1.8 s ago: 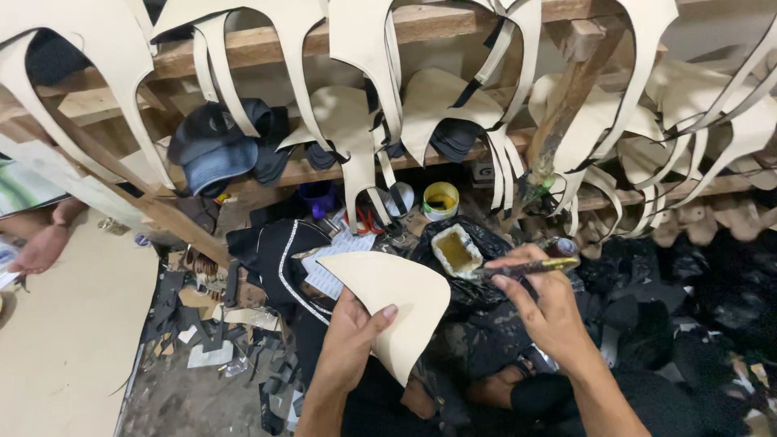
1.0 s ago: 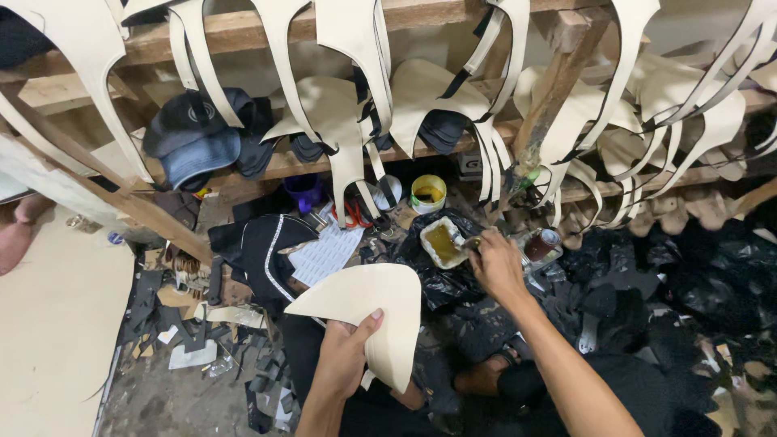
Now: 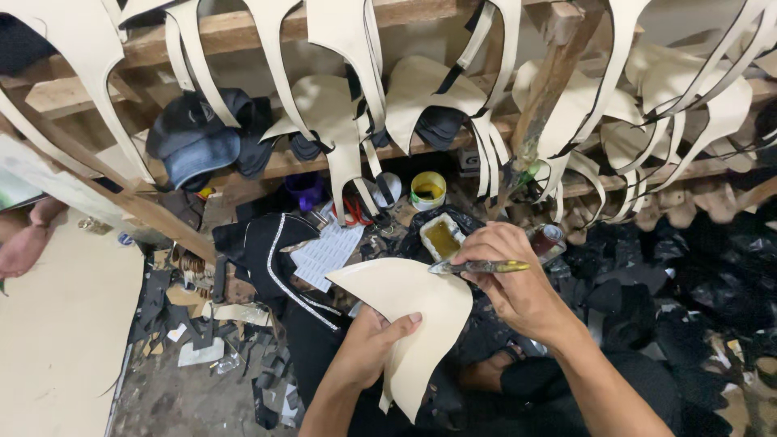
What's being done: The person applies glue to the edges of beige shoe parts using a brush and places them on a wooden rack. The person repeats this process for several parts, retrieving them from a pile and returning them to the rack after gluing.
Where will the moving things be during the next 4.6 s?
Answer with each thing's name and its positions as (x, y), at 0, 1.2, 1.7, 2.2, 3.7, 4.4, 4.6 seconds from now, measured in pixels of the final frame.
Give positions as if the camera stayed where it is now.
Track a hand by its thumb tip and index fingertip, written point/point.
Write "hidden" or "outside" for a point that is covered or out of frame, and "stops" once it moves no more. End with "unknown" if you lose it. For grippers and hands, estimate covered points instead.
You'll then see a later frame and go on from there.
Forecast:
glue brush with yellow-tipped handle: (480, 266) (469, 273) (467, 233) (463, 236) (492, 266) (481, 303) (495, 293)
beige shoe upper with black reverse: (415, 303) (404, 295) (357, 294) (364, 289) (382, 274) (379, 261) (377, 262)
left hand: (415, 316)/(415, 290) (409, 305)/(410, 283) (368, 307)/(371, 287) (381, 307)/(377, 288) (403, 291)/(401, 273) (419, 284)/(418, 277) (418, 284)/(417, 278)
right hand: (477, 276)/(464, 260) (465, 277)/(451, 256) (456, 241)/(460, 233) (459, 249)/(469, 246) (470, 280)/(468, 271) (462, 298)/(463, 280) (471, 294)/(471, 278)

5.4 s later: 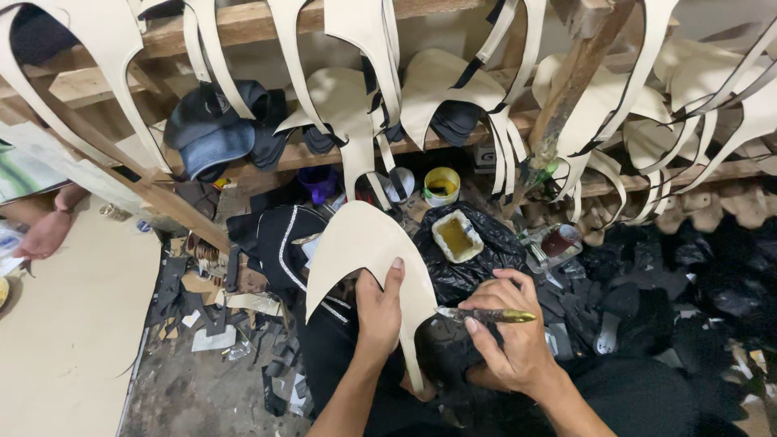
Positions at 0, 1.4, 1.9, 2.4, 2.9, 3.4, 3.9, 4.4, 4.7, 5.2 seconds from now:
glue brush with yellow-tipped handle: (486, 316) (514, 310) (555, 307) (580, 351) (563, 343) (524, 350) (536, 338) (560, 361) (550, 356) (550, 353)
beige shoe upper with black reverse: (374, 252) (399, 240) (466, 283) (420, 256) (407, 256) (403, 259) (378, 255) (391, 256) (386, 258) (393, 260)
left hand: (398, 262)/(402, 259) (387, 240)/(400, 230) (473, 307)/(478, 293) (426, 255)/(440, 254) (414, 256)/(429, 248) (407, 258)/(419, 257) (385, 256)/(400, 252) (396, 258)/(410, 253) (393, 260)/(405, 255) (402, 260)/(415, 257)
right hand: (470, 317)/(466, 303) (480, 338)/(515, 277) (519, 330)/(565, 269) (554, 331)/(549, 312) (527, 326)/(518, 313) (502, 334)/(501, 317) (501, 317)/(495, 306) (527, 339)/(518, 322) (508, 328)/(504, 315) (524, 328)/(517, 315)

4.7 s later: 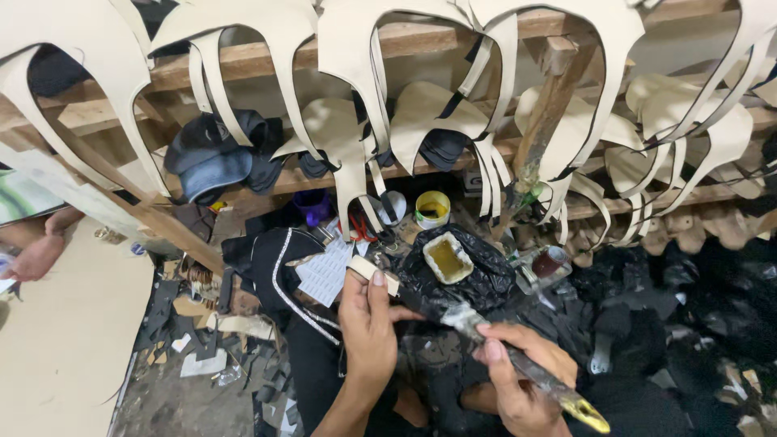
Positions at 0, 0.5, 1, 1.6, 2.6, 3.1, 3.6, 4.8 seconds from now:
glue brush with yellow-tipped handle: (522, 364) (525, 363) (509, 288) (503, 292) (555, 308) (571, 308) (562, 309) (558, 315)
beige shoe upper with black reverse: (371, 274) (379, 275) (392, 273) (434, 282) (217, 93) (239, 21) (238, 25) (244, 12)
left hand: (378, 276)/(390, 271) (387, 276)/(399, 273) (445, 354)/(449, 330) (410, 316)/(422, 293) (227, 144)/(196, 99) (238, 27)/(229, 33) (236, 31)/(226, 37) (241, 18)/(237, 33)
right hand: (484, 338)/(480, 327) (501, 340)/(494, 327) (502, 307)/(492, 265) (491, 324)/(499, 261) (576, 305)/(563, 285) (587, 314)/(581, 292) (577, 316)/(574, 293) (561, 321)/(568, 297)

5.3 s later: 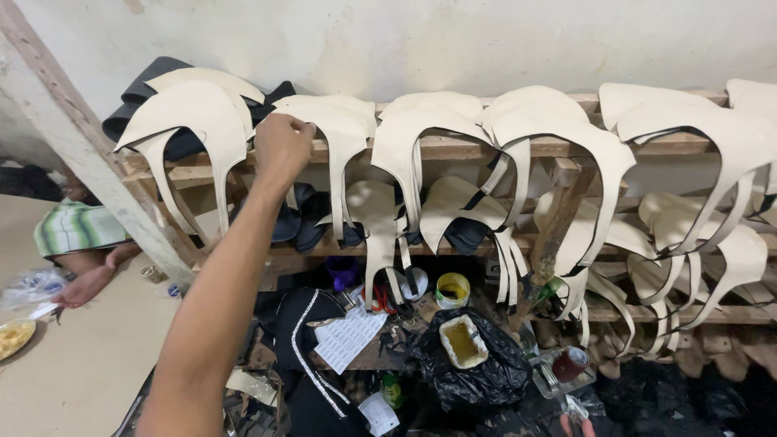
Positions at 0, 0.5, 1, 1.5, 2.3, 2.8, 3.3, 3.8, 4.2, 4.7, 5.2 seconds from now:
glue brush with yellow-tipped handle: (574, 415) (553, 413) (532, 411) (534, 416) (456, 401) (326, 357) (340, 366) (480, 406) (496, 386) (525, 367) (491, 354)
beige shoe upper with black reverse: (325, 119) (334, 141) stops
beige and black shoe upper with silver trim: (297, 328) (297, 328) (283, 313) (287, 308) (294, 322) (300, 336) (286, 388) (404, 406) (429, 414) (455, 364) (397, 412)
black shoe upper with silver trim: hidden hidden hidden hidden hidden hidden (312, 360) (277, 305) (298, 313) stops
left hand: (315, 124)/(307, 130) (318, 279)/(321, 271) (297, 343)/(286, 334) (285, 320)/(258, 309) (274, 341)/(278, 335) (285, 369)/(283, 357) (301, 373)/(286, 363) (271, 315)/(244, 299) (425, 428)/(430, 410) (403, 383)/(378, 353) (384, 390)/(388, 384)

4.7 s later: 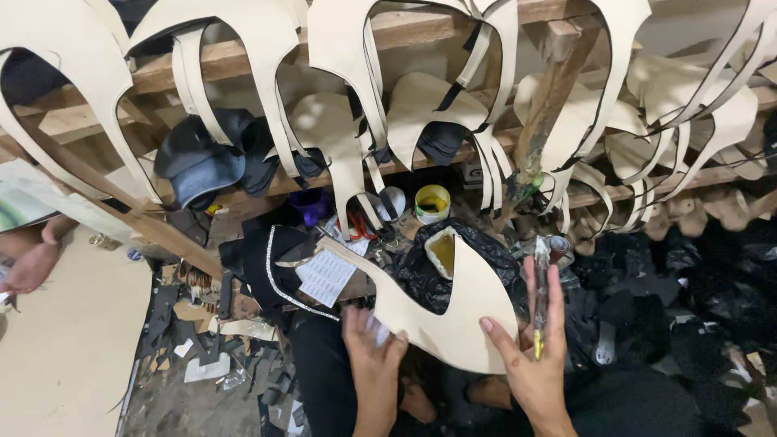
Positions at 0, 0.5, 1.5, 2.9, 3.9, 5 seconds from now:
glue brush with yellow-tipped handle: (539, 297) (491, 278) (475, 256) (488, 305) (484, 300) (456, 251)
beige and black shoe upper with silver trim: (461, 316) (405, 375) (398, 378) (415, 370) (405, 327) (374, 323)
left hand: (400, 332)/(366, 304) (380, 342)/(384, 333) (391, 337)/(393, 306) (415, 327)/(412, 287) (380, 296)/(364, 269) (363, 324)/(371, 312)
right hand: (487, 324)/(551, 267) (472, 277)/(470, 259) (464, 266)/(475, 264) (469, 315)/(462, 302) (464, 330)/(474, 274) (450, 262)/(460, 256)

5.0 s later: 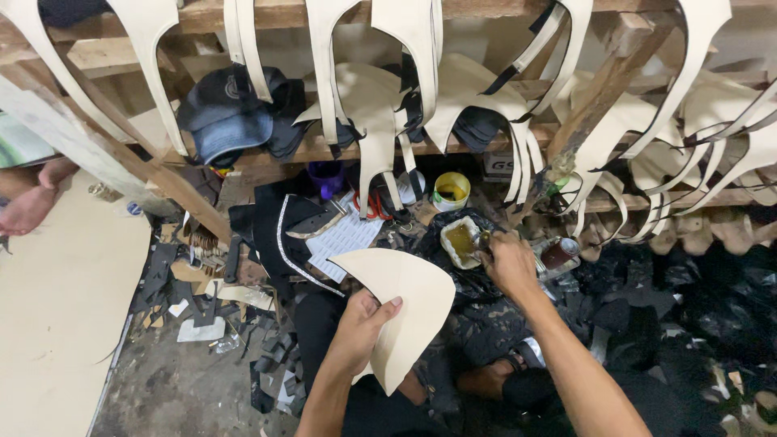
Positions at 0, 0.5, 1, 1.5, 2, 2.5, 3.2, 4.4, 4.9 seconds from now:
glue brush with yellow-tipped handle: (488, 239) (524, 249) (519, 261) (526, 281) (546, 303) (546, 297) (520, 286) (494, 238) (503, 235)
beige and black shoe upper with silver trim: (409, 301) (453, 307) (454, 310) (433, 298) (435, 293) (436, 290) (411, 271) (396, 291) (392, 269)
left hand: (399, 301)/(406, 290) (442, 308)/(451, 297) (440, 312)/(451, 303) (423, 296)/(432, 287) (437, 303)/(431, 280) (438, 302)/(436, 283) (438, 293)/(441, 286) (409, 314)/(412, 306) (418, 296)/(414, 276)
right hand: (481, 250)/(492, 245) (510, 261)/(503, 250) (503, 276)/(499, 262) (511, 286)/(511, 274) (512, 290)/(523, 274) (516, 285)/(518, 268) (483, 305)/(506, 254) (480, 247)/(488, 244) (488, 249)/(498, 246)

